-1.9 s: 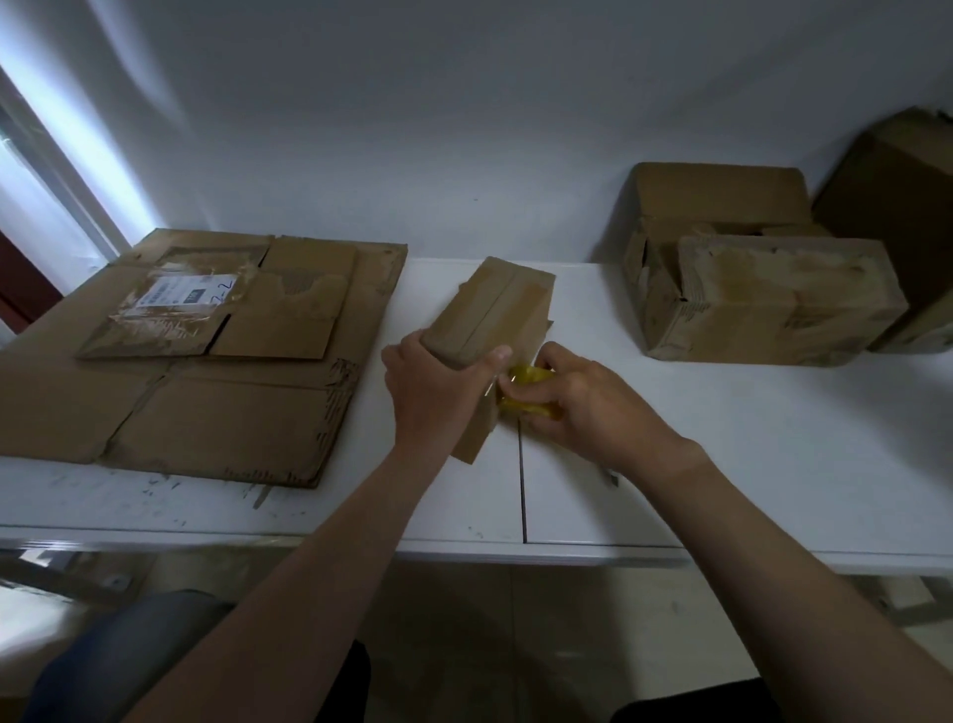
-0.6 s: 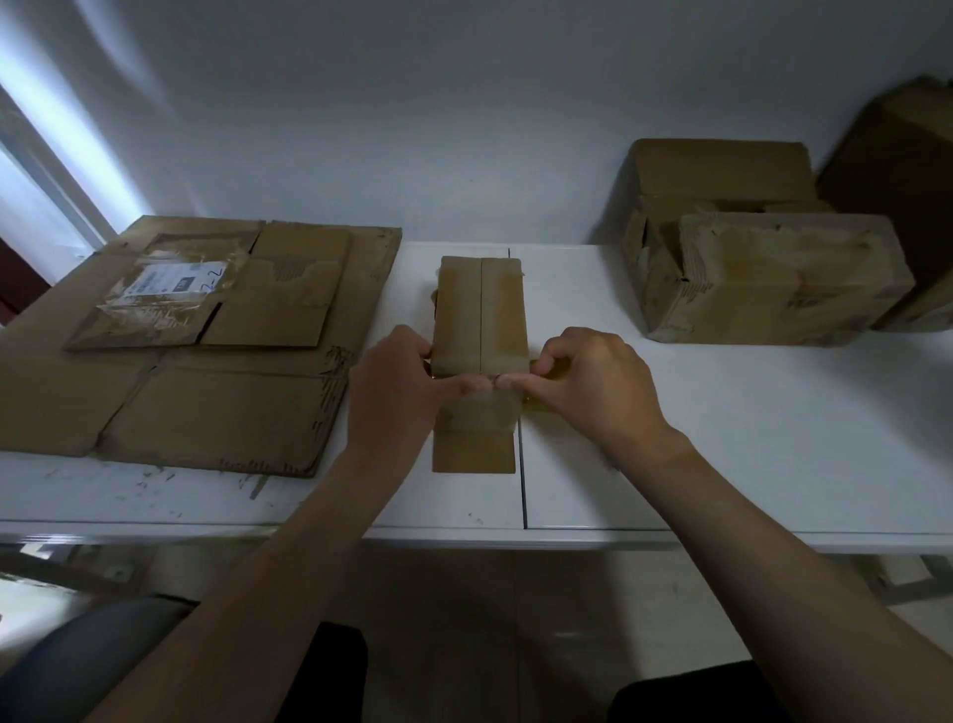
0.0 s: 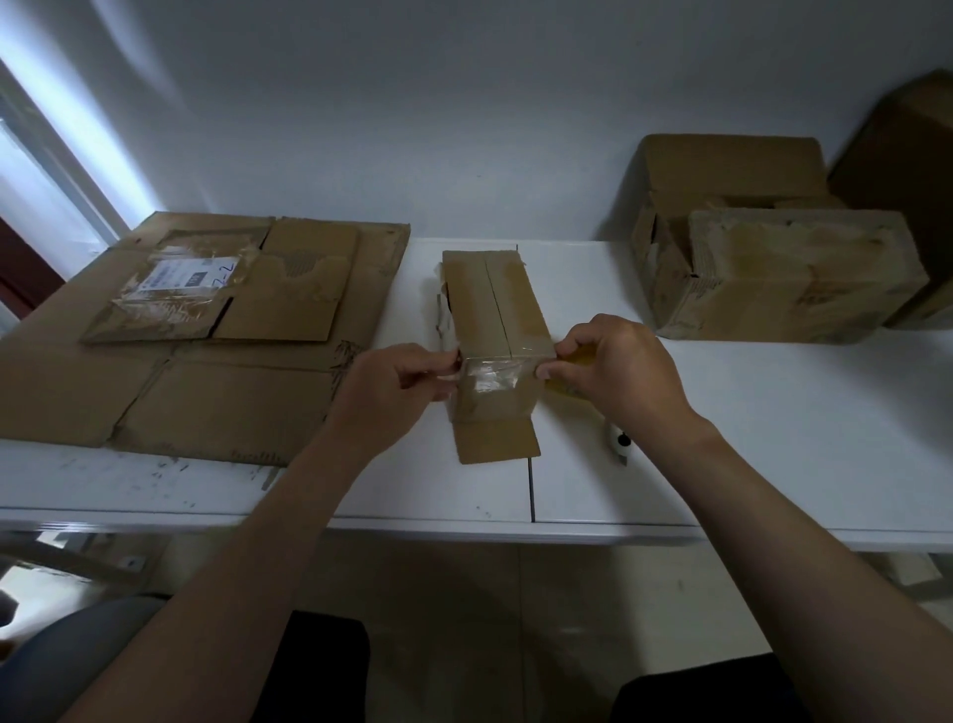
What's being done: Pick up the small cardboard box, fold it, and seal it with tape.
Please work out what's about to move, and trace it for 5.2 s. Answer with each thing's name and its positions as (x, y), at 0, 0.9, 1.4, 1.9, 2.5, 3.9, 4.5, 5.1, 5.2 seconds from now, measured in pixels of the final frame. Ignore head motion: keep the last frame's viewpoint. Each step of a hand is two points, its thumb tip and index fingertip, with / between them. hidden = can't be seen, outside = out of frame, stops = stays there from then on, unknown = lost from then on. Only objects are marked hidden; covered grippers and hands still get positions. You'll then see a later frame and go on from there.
small brown cardboard box: (493, 350) (485, 337) (485, 337) (500, 321) (515, 293) (510, 317) (529, 318) stops
yellow tape roll: (566, 376) (527, 391) (540, 398) (527, 426) (492, 404) (465, 369) (459, 401) stops
small white box cutter: (618, 440) (618, 440) (618, 440) (618, 440) (618, 440) (618, 440) (618, 440) (625, 434) (634, 403)
left hand: (442, 374)/(458, 348) (490, 376)/(425, 304) (499, 372)/(431, 307) (503, 370)/(445, 250) (508, 316)/(462, 248) (497, 349)/(485, 345) (490, 327)/(493, 328) stops
right hand: (536, 369)/(557, 363) (499, 415)/(494, 361) (521, 420)/(528, 369) (516, 376)/(541, 305) (522, 328)/(536, 209) (512, 322)/(550, 291) (603, 314)/(613, 283) (610, 422)/(629, 427) (618, 392)/(637, 402)

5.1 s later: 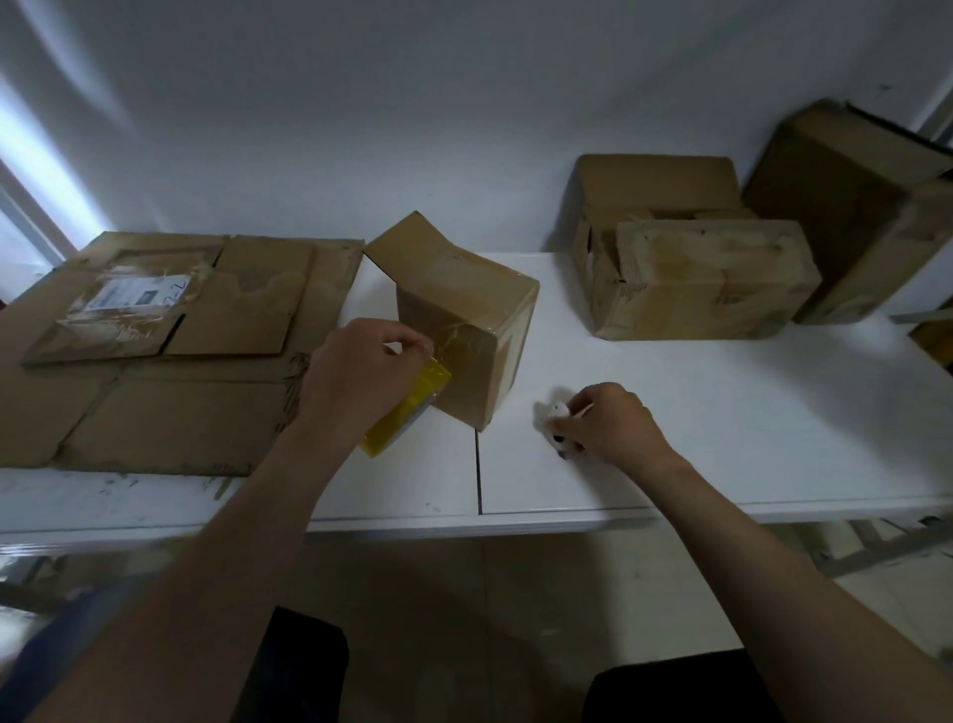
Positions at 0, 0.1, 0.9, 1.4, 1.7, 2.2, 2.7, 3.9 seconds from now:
small brown cardboard box: (465, 323) (465, 323) (454, 312) (453, 311) (460, 317) (464, 322) (464, 322) (438, 308)
yellow tape roll: (405, 407) (406, 407) (397, 411) (401, 409) (376, 406) (366, 430) (370, 416) (393, 389)
small white box cutter: (560, 426) (562, 396) (452, 352) (449, 353) (474, 396) (524, 455) (524, 437) (524, 437)
left hand: (429, 330)/(432, 337) (428, 330)/(432, 338) (413, 325)/(421, 336) (417, 327)/(427, 335) (391, 322)/(395, 327) (401, 355)/(393, 358) (387, 339)/(385, 344) (406, 354)/(371, 328)
right hand: (549, 417)/(568, 421) (553, 388)/(570, 397) (447, 346)/(469, 351) (441, 347)/(468, 363) (460, 406)/(492, 412) (518, 461)/(543, 450) (459, 365)/(483, 286) (475, 308)/(484, 299)

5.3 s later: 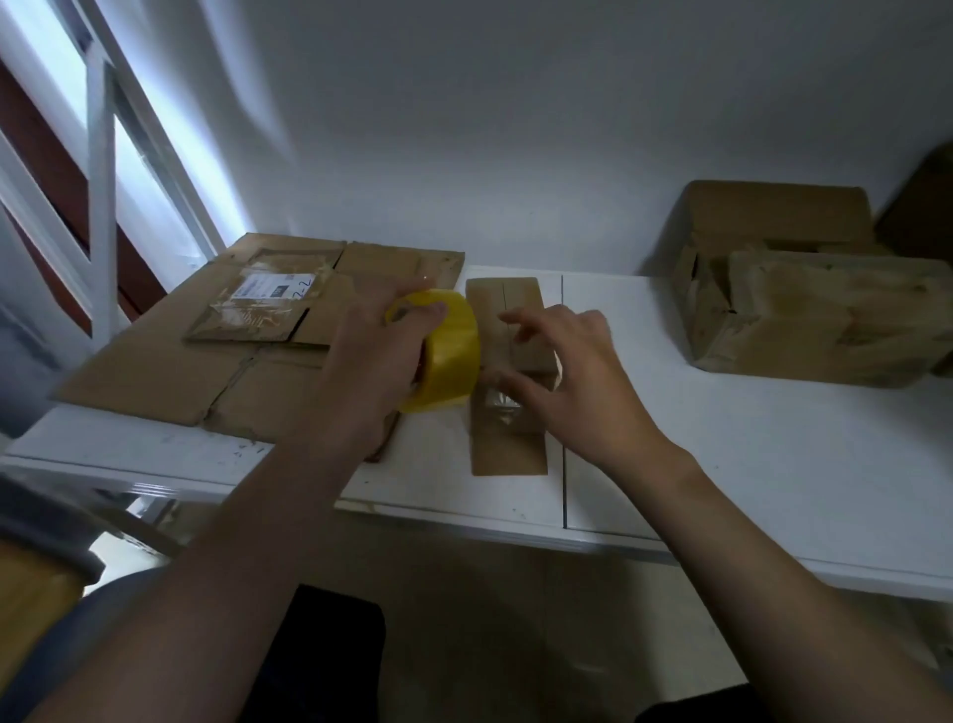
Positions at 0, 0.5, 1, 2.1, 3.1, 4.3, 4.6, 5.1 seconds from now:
small brown cardboard box: (506, 373) (506, 373) (506, 373) (506, 373) (487, 359) stops
yellow tape roll: (438, 350) (582, 356) (644, 372) (575, 375) (538, 385) (548, 382) stops
left hand: (441, 290)/(439, 263) (519, 309)/(494, 303) (468, 324)/(470, 323) (453, 364)/(461, 363) (465, 338)/(442, 348) (449, 366)/(446, 352) (445, 374)/(447, 360) (454, 376)/(448, 371)
right hand: (489, 372)/(500, 316) (565, 395)/(569, 306) (631, 407)/(617, 353) (566, 401)/(547, 375) (526, 409)/(515, 374) (515, 380)/(533, 372) stops

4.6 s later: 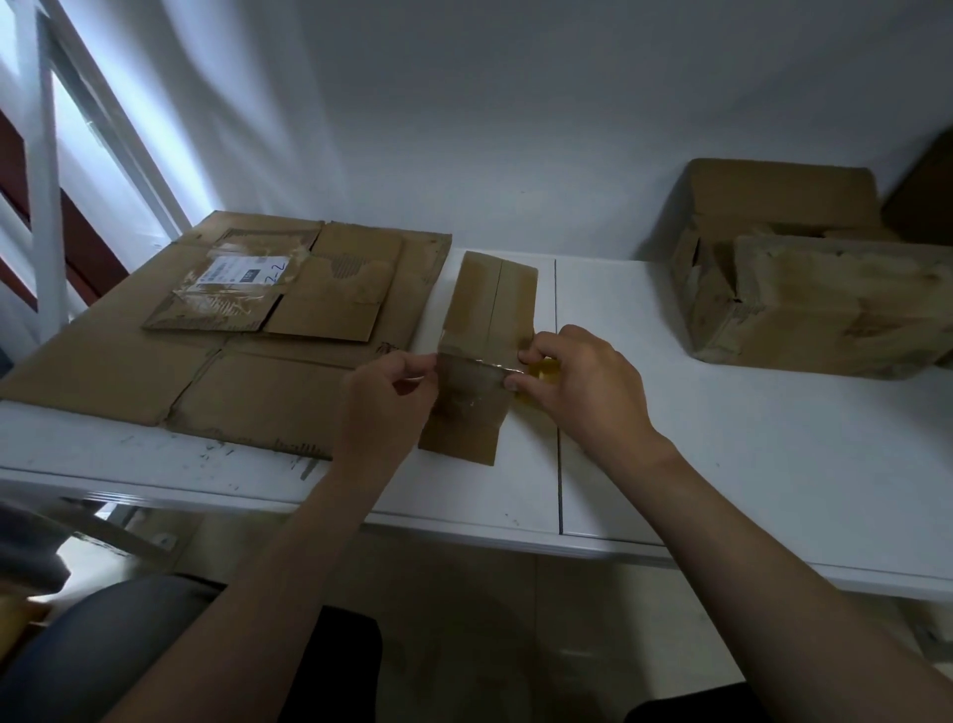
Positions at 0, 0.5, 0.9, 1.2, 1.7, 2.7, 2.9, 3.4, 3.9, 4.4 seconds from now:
small brown cardboard box: (481, 355) (481, 358) (488, 340) (490, 338) (492, 336) (530, 331) (540, 296) (522, 316) (512, 322) (514, 320)
yellow tape roll: (542, 373) (546, 375) (541, 388) (560, 398) (544, 385) (527, 479) (498, 411) (507, 371) (478, 374) (476, 381)
left hand: (432, 370)/(434, 354) (441, 372)/(435, 367) (498, 372)/(444, 315) (515, 361)/(436, 312) (526, 369)/(436, 311) (536, 398)/(485, 296) (500, 314)/(459, 300) (529, 389)/(503, 334) (499, 358)/(484, 336) (484, 340)/(488, 343)
right hand: (507, 376)/(525, 364) (510, 384)/(523, 365) (520, 393)/(519, 339) (551, 394)/(553, 366) (519, 376)/(536, 367) (523, 400)/(502, 238) (529, 343)/(534, 241) (546, 342)/(556, 296) (531, 321)/(562, 296) (521, 343)/(569, 280)

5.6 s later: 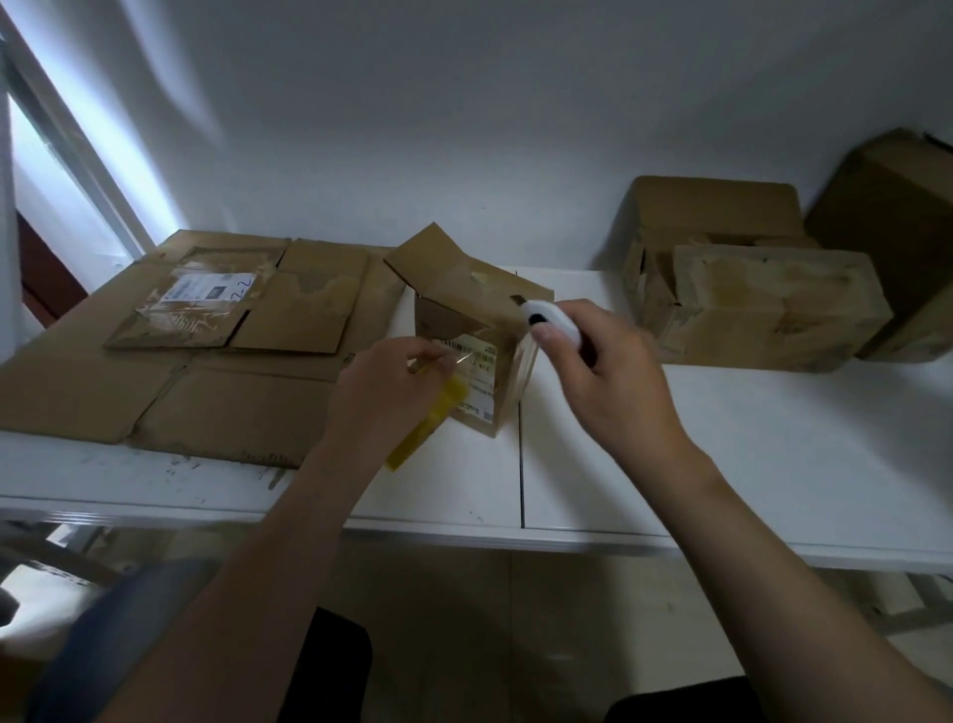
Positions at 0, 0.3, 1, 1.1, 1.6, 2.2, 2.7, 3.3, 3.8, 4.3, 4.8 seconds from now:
small brown cardboard box: (476, 328) (471, 322) (472, 329) (476, 328) (476, 328) (462, 324) (482, 328) (473, 345) (455, 330) (587, 279) (618, 266)
yellow tape roll: (427, 419) (423, 418) (403, 422) (399, 430) (400, 436) (396, 402) (403, 385) (420, 393) (414, 390) (541, 314) (555, 299)
small white box cutter: (551, 322) (486, 356) (499, 379) (519, 361) (541, 430) stops
left hand: (447, 345)/(447, 351) (443, 342)/(445, 345) (425, 348)/(425, 355) (421, 355)/(423, 362) (418, 363)/(419, 366) (386, 342)/(398, 335) (412, 332)/(402, 318) (423, 328)/(409, 324) (413, 336)/(405, 327) (548, 297)/(543, 269) (561, 292)/(567, 265)
right hand: (539, 324)/(535, 327) (476, 367)/(495, 372) (481, 388)/(500, 387) (505, 368)/(527, 368) (549, 372)/(575, 328) (448, 329)/(479, 304) (476, 324)/(508, 247) (507, 312)/(514, 331) (493, 341)/(490, 331) (626, 278)/(619, 270) (637, 297)/(648, 255)

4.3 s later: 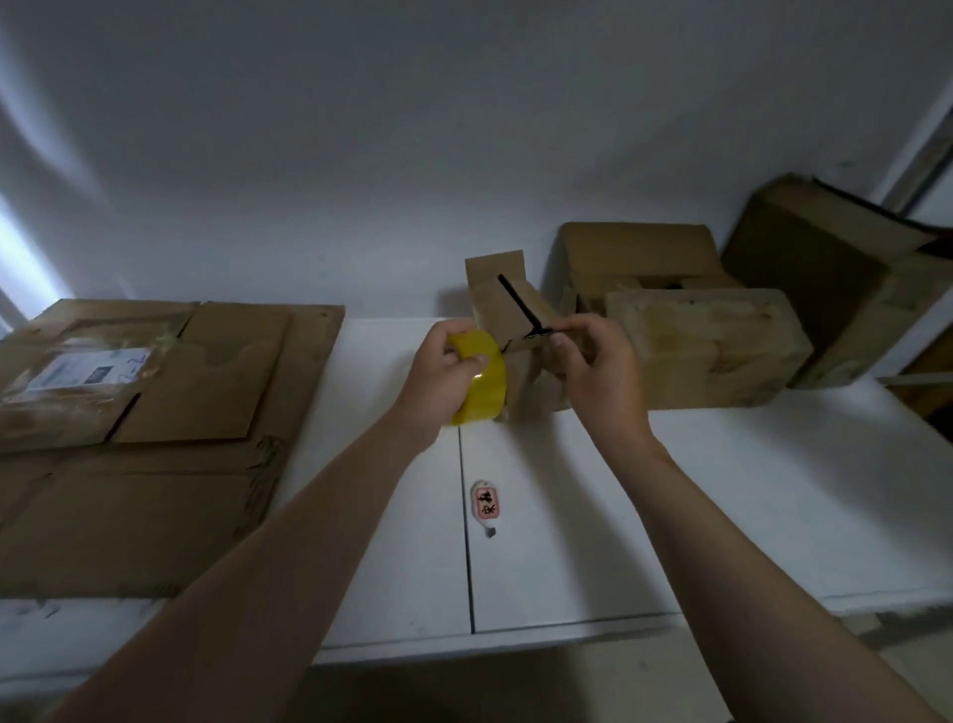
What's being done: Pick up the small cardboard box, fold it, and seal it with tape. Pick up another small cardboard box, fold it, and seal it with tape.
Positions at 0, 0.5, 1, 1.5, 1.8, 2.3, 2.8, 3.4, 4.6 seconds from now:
small brown cardboard box: (518, 340) (546, 322) stops
yellow tape roll: (475, 377) (492, 357) (402, 491) (377, 494) (373, 487) (382, 494) (384, 503) (393, 484) (615, 464)
left hand: (480, 359)/(473, 328) (494, 351)/(498, 322) (417, 449)/(424, 406) (386, 438)/(353, 397) (371, 413)/(373, 397) (379, 418)/(361, 402) (372, 417)/(381, 422) (390, 425)/(365, 401) (481, 485)/(463, 417)
right hand: (558, 336)/(550, 328) (572, 351)/(578, 307) (475, 418)/(485, 362) (406, 412)/(405, 423) (397, 414)/(402, 427) (408, 399)/(408, 422) (388, 404)/(414, 360) (401, 414)/(401, 425) (601, 485)/(590, 444)

